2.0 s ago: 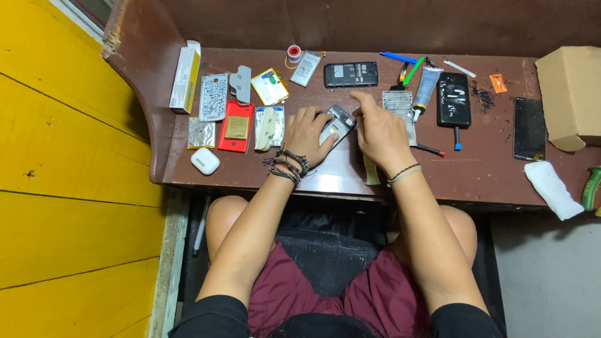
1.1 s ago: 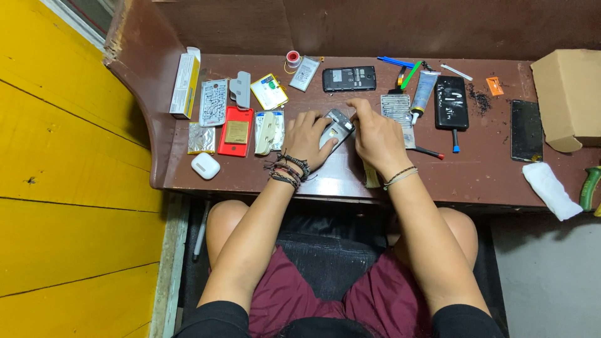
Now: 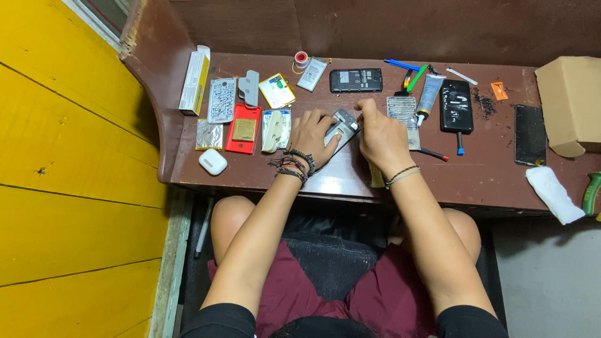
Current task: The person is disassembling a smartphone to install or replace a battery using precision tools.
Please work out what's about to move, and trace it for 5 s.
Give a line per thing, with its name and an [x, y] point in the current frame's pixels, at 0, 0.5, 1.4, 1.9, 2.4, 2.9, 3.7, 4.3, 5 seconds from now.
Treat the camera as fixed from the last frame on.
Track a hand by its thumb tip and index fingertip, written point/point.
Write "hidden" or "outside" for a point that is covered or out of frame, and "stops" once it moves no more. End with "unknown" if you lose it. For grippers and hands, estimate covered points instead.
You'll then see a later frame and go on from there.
precision screwdriver with purple cap: [362, 114] [362, 115] [363, 115] [363, 112] [361, 113] [363, 114] [361, 115] [392, 94] [365, 86]
right hand: [366, 126]/[359, 109] [365, 126]/[360, 111] [366, 125]/[361, 109] [366, 123]/[361, 106] [365, 124]/[359, 108] [366, 125]/[360, 109] [364, 123]/[359, 110] [394, 91]/[395, 86] [374, 86]/[370, 81]

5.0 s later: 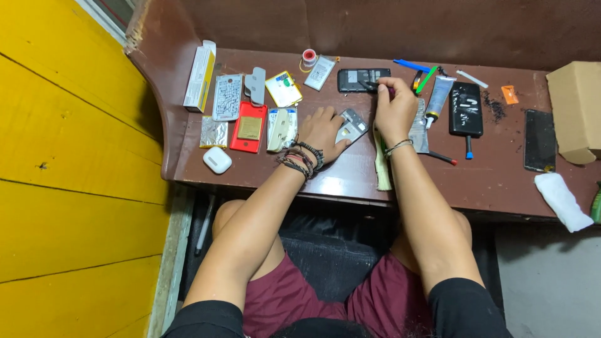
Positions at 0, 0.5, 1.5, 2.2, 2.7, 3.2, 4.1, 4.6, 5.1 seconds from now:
precision screwdriver with purple cap: [374, 85] [373, 87] [392, 113] stops
left hand: [348, 140]/[341, 122] [348, 140]/[342, 121] [350, 118]/[350, 115] [352, 124]/[351, 122] [356, 124]/[354, 124] [357, 126]/[352, 127] [358, 119]/[354, 123] [358, 122]/[354, 124] [359, 125]/[354, 127]
right hand: [384, 86]/[379, 81] [383, 86]/[379, 80] [401, 109]/[397, 102] [398, 110]/[393, 102] [402, 109]/[398, 100] stops

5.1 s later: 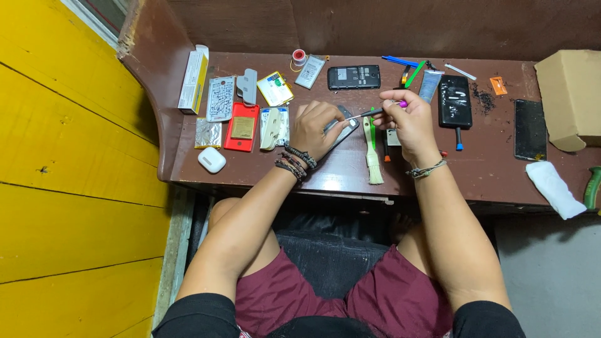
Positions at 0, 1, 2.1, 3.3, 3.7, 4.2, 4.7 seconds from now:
left hand: [346, 121]/[341, 124] [346, 125]/[339, 126] [349, 146]/[335, 110] [342, 137]/[331, 102] [341, 139]/[330, 103] [341, 143]/[330, 110] [340, 146]/[330, 112]
right hand: [388, 102]/[383, 95] [373, 108]/[382, 88] [384, 107]/[392, 81] [386, 104]/[391, 81] [382, 106]/[384, 82] [369, 115]/[368, 96] [373, 113]/[376, 111]

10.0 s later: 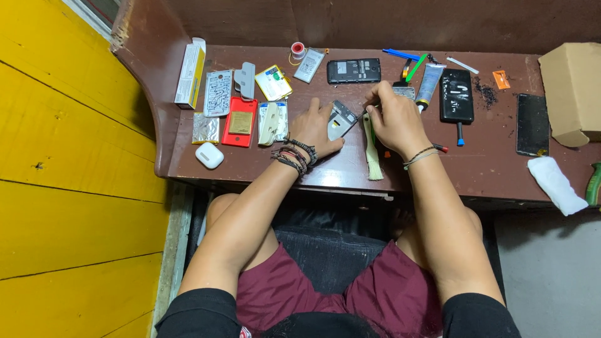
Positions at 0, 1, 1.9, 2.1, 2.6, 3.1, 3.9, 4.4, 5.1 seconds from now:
precision screwdriver with purple cap: [372, 106] [371, 105] [377, 102] [383, 99] [436, 116] [460, 109] [449, 115] [434, 113] [410, 75]
left hand: [342, 143]/[331, 105] [341, 142]/[331, 105] [341, 142]/[329, 105] [344, 142]/[332, 106] [437, 233]/[430, 219] [440, 226]/[431, 212] [464, 228]/[467, 231] [440, 233]/[431, 235] [344, 103]/[348, 98]
right hand: [371, 108]/[372, 99] [369, 107]/[372, 98] [376, 109]/[375, 92] [385, 104]/[385, 87] [434, 120]/[440, 103] [455, 114]/[464, 96] [444, 121]/[451, 102] [430, 120]/[435, 99] [412, 80]/[410, 67]

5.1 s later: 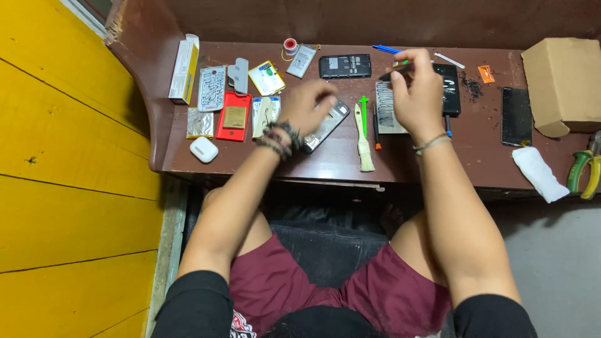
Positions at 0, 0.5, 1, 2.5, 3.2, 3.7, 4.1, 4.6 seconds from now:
precision screwdriver with purple cap: [396, 69] [358, 59] [352, 63] [351, 63] [359, 85] stops
left hand: [334, 97]/[338, 92] [309, 86]/[307, 74] [307, 92]/[304, 79] [306, 89]/[303, 78] [324, 100]/[324, 93] [325, 101]/[325, 99] stops
right hand: [399, 74]/[397, 61] [359, 58]/[352, 53] [357, 64]/[350, 57] [357, 64]/[351, 58] [368, 83]/[360, 75] [366, 85]/[358, 77] stops

